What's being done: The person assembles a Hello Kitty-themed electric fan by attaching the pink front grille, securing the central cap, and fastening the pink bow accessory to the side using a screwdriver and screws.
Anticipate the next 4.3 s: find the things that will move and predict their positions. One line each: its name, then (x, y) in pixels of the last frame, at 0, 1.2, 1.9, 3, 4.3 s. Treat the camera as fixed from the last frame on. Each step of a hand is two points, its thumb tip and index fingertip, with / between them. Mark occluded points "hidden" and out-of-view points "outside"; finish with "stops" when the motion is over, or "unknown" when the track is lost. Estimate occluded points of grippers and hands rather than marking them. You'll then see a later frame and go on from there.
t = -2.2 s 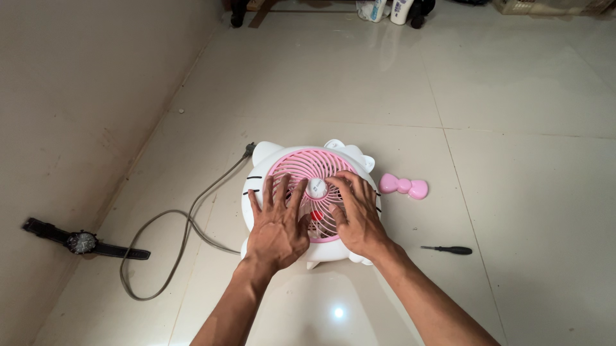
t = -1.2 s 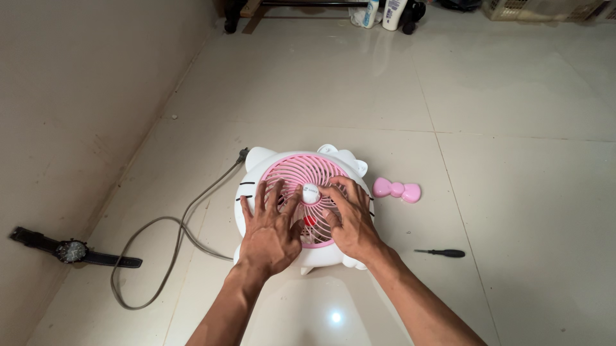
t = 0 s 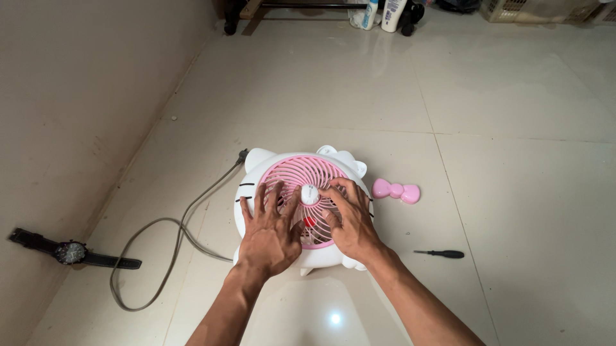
white Hello Kitty fan with pink grille: (304, 207) (306, 205) (305, 206) (299, 202) (292, 204)
left hand: (299, 226)/(298, 187) (300, 224)/(298, 188) (299, 225)/(300, 189) (278, 213)/(259, 182) (273, 216)/(256, 190)
right hand: (325, 215)/(320, 192) (326, 214)/(320, 188) (326, 215)/(321, 191) (319, 205)/(325, 181) (290, 202)/(286, 183)

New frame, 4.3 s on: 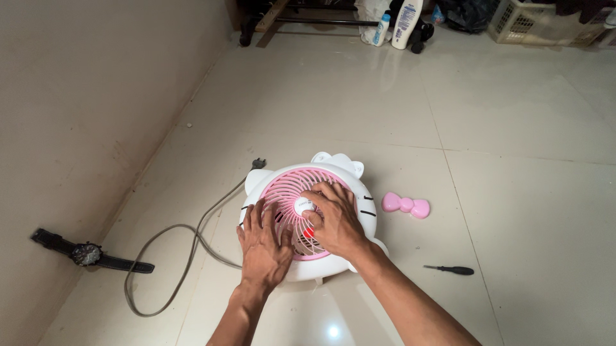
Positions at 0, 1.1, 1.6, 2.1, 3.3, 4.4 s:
white Hello Kitty fan with pink grille: (308, 217) (318, 217) (315, 206) (308, 198) (305, 209) (324, 218)
left hand: (289, 229)/(272, 202) (276, 213)/(249, 205) (272, 213)/(249, 195) (262, 221)/(238, 195) (256, 242)/(219, 205) (455, 197)/(458, 165)
right hand: (307, 216)/(303, 197) (366, 210)/(377, 200) (364, 210)/(375, 189) (355, 220)/(375, 187) (355, 235)/(376, 200) (488, 194)/(494, 178)

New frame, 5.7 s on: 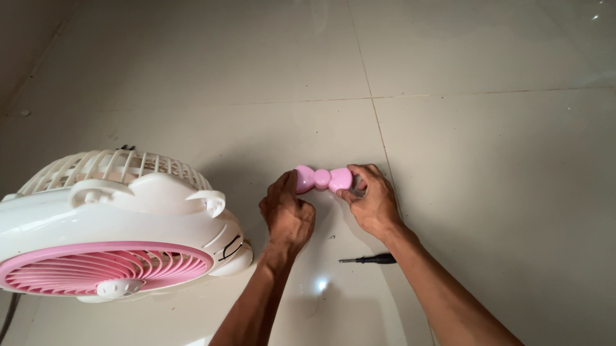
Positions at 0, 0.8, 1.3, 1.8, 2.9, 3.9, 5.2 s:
pink plastic bow: (322, 179) (295, 123) (187, 172) (201, 201) (189, 168) (208, 205) (211, 195)
left hand: (300, 205)/(294, 172) (161, 188)/(119, 121) outside outside outside (26, 290)/outside (48, 265)/(13, 221)
right hand: (339, 194)/(349, 168) (299, 186)/(324, 113) (128, 247)/(123, 199) (141, 285)/(143, 251) (7, 293)/(0, 208) (181, 262)/(201, 229) (187, 240)/(204, 202)

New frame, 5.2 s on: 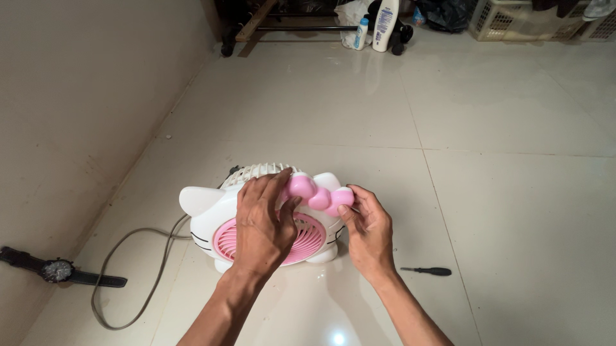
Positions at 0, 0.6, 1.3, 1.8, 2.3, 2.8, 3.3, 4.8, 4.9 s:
white Hello Kitty fan with pink grille: (265, 213) (265, 213) (266, 213) (267, 213) (268, 210) (277, 205) (280, 196) (291, 202) (291, 201)
pink plastic bow: (319, 197) (317, 196) (318, 196) (321, 196) (313, 206) (295, 215) (281, 217) (257, 189) (255, 189)
left hand: (294, 199)/(290, 172) (287, 199)/(290, 172) (281, 203)/(288, 175) (284, 201)/(290, 182) (288, 200)/(290, 172) (276, 207)/(276, 177) (262, 216)/(266, 208) (255, 218)/(251, 187) (254, 217)/(249, 186)
right hand: (341, 206)/(348, 187) (339, 207)/(343, 189) (328, 214)/(343, 189) (331, 210)/(339, 192) (321, 227)/(337, 220) (296, 241)/(319, 240) (271, 251)/(300, 241) (334, 225)/(319, 225) (354, 222)/(336, 224)

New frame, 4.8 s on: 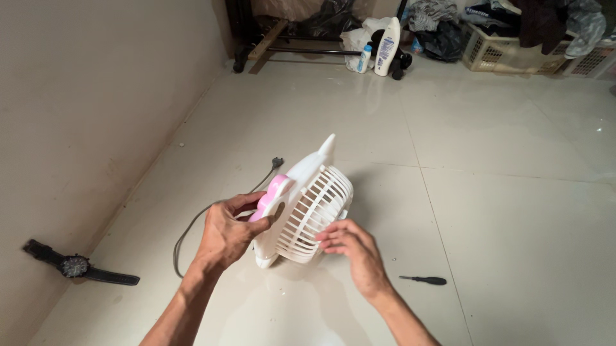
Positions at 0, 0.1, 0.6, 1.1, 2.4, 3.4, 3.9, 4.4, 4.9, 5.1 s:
small metal screw: hidden hidden hidden hidden (365, 259) (295, 186) (289, 185) (290, 184) (288, 189) (286, 190)
left hand: (269, 222)/(265, 194) (267, 221)/(262, 194) (278, 217)/(262, 190) (276, 214)/(270, 183) (280, 212)/(272, 186) (277, 215)/(267, 183) (278, 215)/(270, 185) stops
right hand: (340, 231)/(326, 231) (358, 230)/(341, 231) (373, 238)/(357, 241) (377, 241)/(362, 244) (367, 262)/(367, 264) (298, 187)/(299, 185) (292, 187)/(293, 185) (292, 185)/(296, 183) (295, 187)/(302, 175) (293, 189)/(303, 175)

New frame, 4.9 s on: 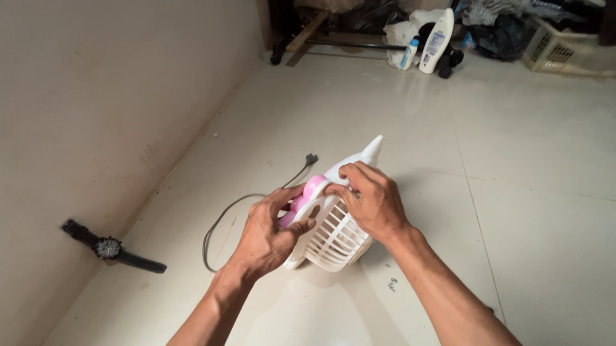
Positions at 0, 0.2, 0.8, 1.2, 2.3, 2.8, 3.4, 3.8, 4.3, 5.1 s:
white Hello Kitty fan with pink grille: (331, 213) (329, 214) (330, 212) (341, 212) (346, 213) (338, 212) stops
black screwdriver: (490, 310) (490, 310) (490, 310) (490, 310) (478, 279) (392, 213) (355, 207) stops
right hand: (332, 189)/(341, 177) (329, 191)/(341, 177) (340, 189)/(342, 178) (428, 231)/(423, 226) (475, 291)/(470, 279) (397, 216)/(390, 209) (370, 212)/(363, 208) (372, 214)/(363, 210) (370, 213)/(367, 210) (375, 202)/(358, 212)

